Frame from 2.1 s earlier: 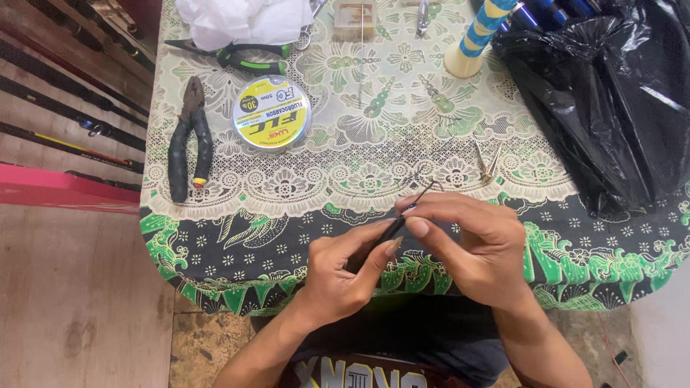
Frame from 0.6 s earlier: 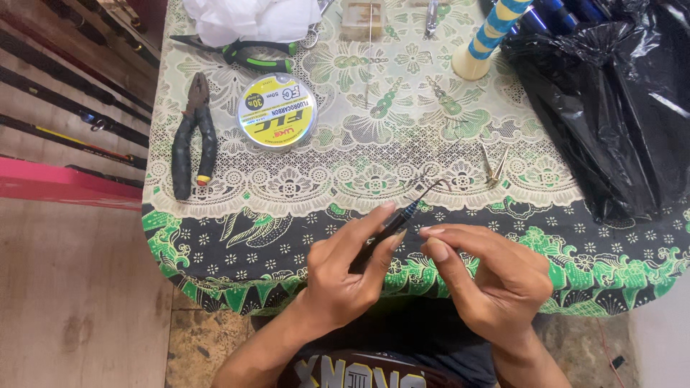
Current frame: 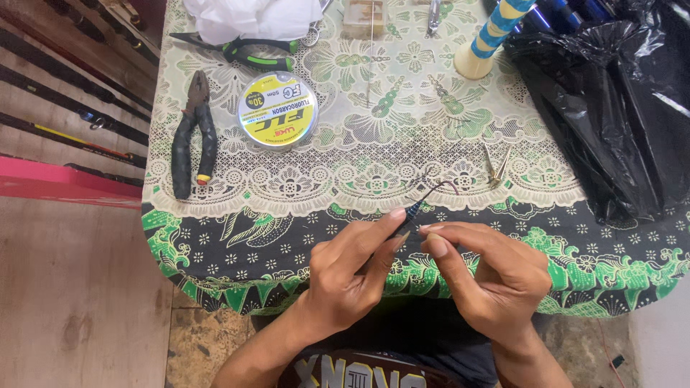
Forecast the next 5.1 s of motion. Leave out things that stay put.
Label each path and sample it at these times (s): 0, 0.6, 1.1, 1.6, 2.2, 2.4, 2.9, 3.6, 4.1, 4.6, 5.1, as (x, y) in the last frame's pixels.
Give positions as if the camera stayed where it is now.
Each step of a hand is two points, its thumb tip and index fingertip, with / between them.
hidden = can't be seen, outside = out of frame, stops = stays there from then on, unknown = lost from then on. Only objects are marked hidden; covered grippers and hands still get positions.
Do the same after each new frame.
black rod tip with blue wrapping and red cord: (398, 226) (401, 224) (401, 227) (400, 229) (389, 225) (387, 224) (386, 222) (380, 218) (367, 212) stops
long thin metal needle: (371, 52) (371, 52) (371, 52) (371, 52) (371, 52) (371, 52) (371, 52) (371, 52) (371, 52) (364, 18) (367, 67)
left hand: (398, 240)/(397, 214) (399, 240)/(401, 213) (398, 246)/(402, 215) (393, 251)/(400, 219) (400, 251)/(396, 209) (406, 254)/(395, 205) (393, 230)/(394, 201) (396, 233)/(388, 198) (376, 223)/(373, 191) (371, 225)/(371, 195) (372, 228)/(371, 196)
right hand: (432, 236)/(434, 235) (431, 239)/(434, 238) (435, 235)/(439, 237) (430, 234)/(432, 232) (402, 252)/(399, 253) (401, 255)/(399, 261) (397, 253)/(388, 258) (393, 256)/(389, 267) (401, 239)/(395, 226) (355, 56)/(362, 36) (369, 59)/(352, 39)

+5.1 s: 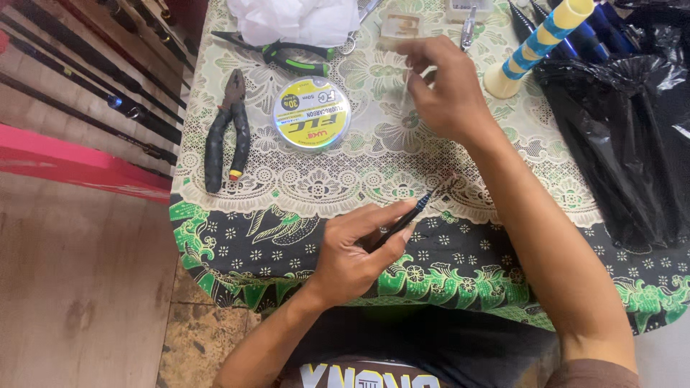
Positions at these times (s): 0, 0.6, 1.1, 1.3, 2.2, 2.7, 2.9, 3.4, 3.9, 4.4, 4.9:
long thin metal needle: (408, 78) (401, 90) (388, 104) (386, 103) (386, 107) (440, 91) (555, 134) (511, 257) (500, 254) stops
right hand: (410, 70)/(395, 50) (367, 94)/(355, 100) (358, 106)/(347, 110) (358, 107)/(346, 110) (357, 107)/(346, 110) (409, 88)/(396, 88) (505, 115)/(490, 112) (496, 251)/(479, 239) (475, 245)/(460, 233) (479, 244)/(462, 232) (491, 249)/(472, 235)

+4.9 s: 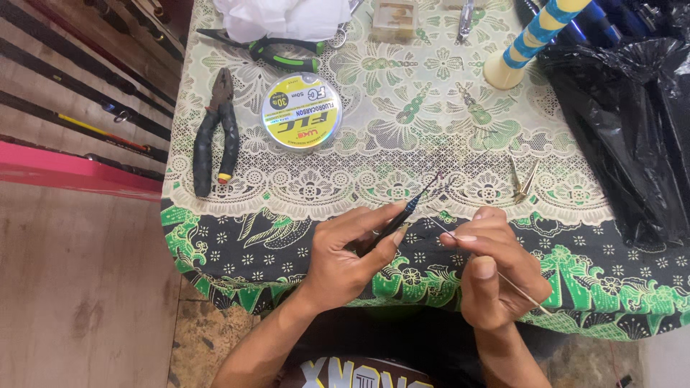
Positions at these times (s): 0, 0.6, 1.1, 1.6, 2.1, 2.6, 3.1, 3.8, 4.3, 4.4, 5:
black rod tip with blue wrapping and red cord: (395, 222) (396, 225) (396, 226) (398, 229) (399, 230) (402, 226) (402, 227) (403, 229) (401, 234) stops
long thin metal needle: (494, 268) (527, 180) (447, 105) (397, 58) stops
small metal thread snips: (521, 183) (521, 183) (521, 183) (521, 183) (521, 183) (521, 183) (522, 183) (519, 180) (519, 173) (518, 167) (527, 144)
left hand: (401, 235)/(402, 205) (400, 239)/(402, 208) (401, 241)/(403, 210) (404, 242)/(407, 211) (407, 241)/(407, 211) (405, 241)/(406, 210) (406, 242)/(407, 211) (405, 243)/(407, 214) (410, 252)/(395, 206) (410, 254)/(393, 203) (406, 252)/(388, 201)
right hand: (482, 260)/(463, 243) (509, 168)/(512, 148) (421, 76)/(400, 26) (416, 87)/(397, 47) (519, 98)/(519, 82) (517, 130)/(536, 143) (500, 165)/(528, 171) (502, 160)/(527, 167) (520, 154)/(522, 171) (519, 149)/(531, 173) (525, 121)/(528, 139)

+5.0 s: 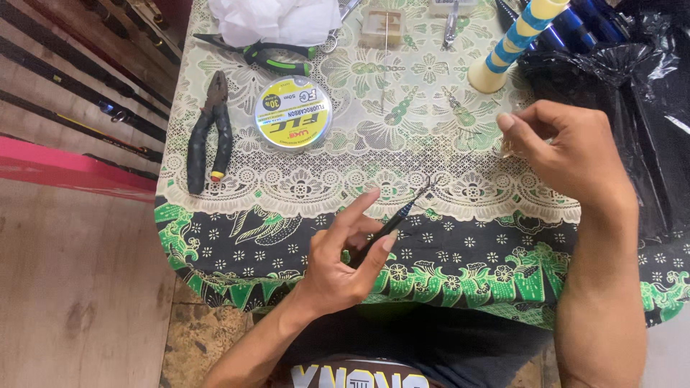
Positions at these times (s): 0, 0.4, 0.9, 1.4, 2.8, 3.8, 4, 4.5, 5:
black rod tip with blue wrapping and red cord: (387, 227) (383, 229) (374, 226) (373, 226) (372, 229) (380, 219) (382, 218) (380, 214) (383, 205)
small metal thread snips: (508, 143) (512, 127) (415, 202) (411, 205) (412, 209) (474, 200) (493, 198) stops
left hand: (389, 243)/(371, 194) (390, 238)/(384, 202) (388, 233)/(387, 196) (389, 232)/(389, 199) (389, 233)/(389, 201) (384, 232)/(374, 193) (386, 228)/(387, 201) (389, 226)/(387, 191) (387, 221)/(387, 188)
right hand: (503, 120)/(507, 138) (514, 145)/(529, 79) (430, 235)/(404, 180) (428, 231)/(402, 182) (428, 235)/(398, 196) (493, 198)/(492, 158) (472, 197)/(488, 177) (421, 226)/(414, 201) (442, 225)/(439, 224)

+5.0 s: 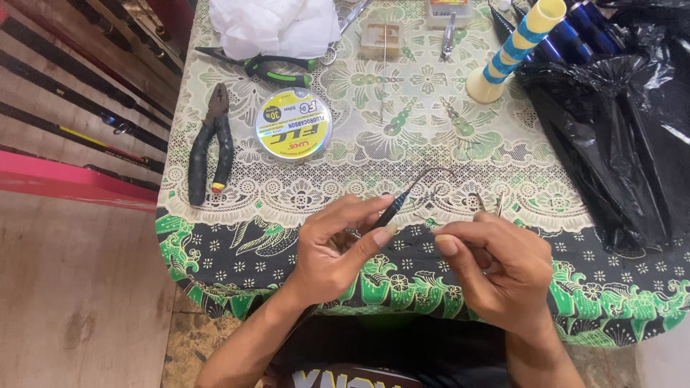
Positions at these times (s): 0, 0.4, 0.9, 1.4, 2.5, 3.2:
black rod tip with blue wrapping and red cord: (384, 219) (387, 215) (385, 210) (389, 214) (393, 224) (394, 229)
left hand: (388, 234)/(388, 202) (385, 232)/(390, 200) (379, 225)/(385, 210) (381, 227)/(391, 215) (383, 235)/(394, 225) (390, 243)/(393, 238)
right hand: (442, 238)/(440, 237) (461, 233)/(460, 237) (476, 237)/(481, 246) (480, 239)/(489, 254) (474, 244)/(484, 265) (473, 247)/(485, 269)

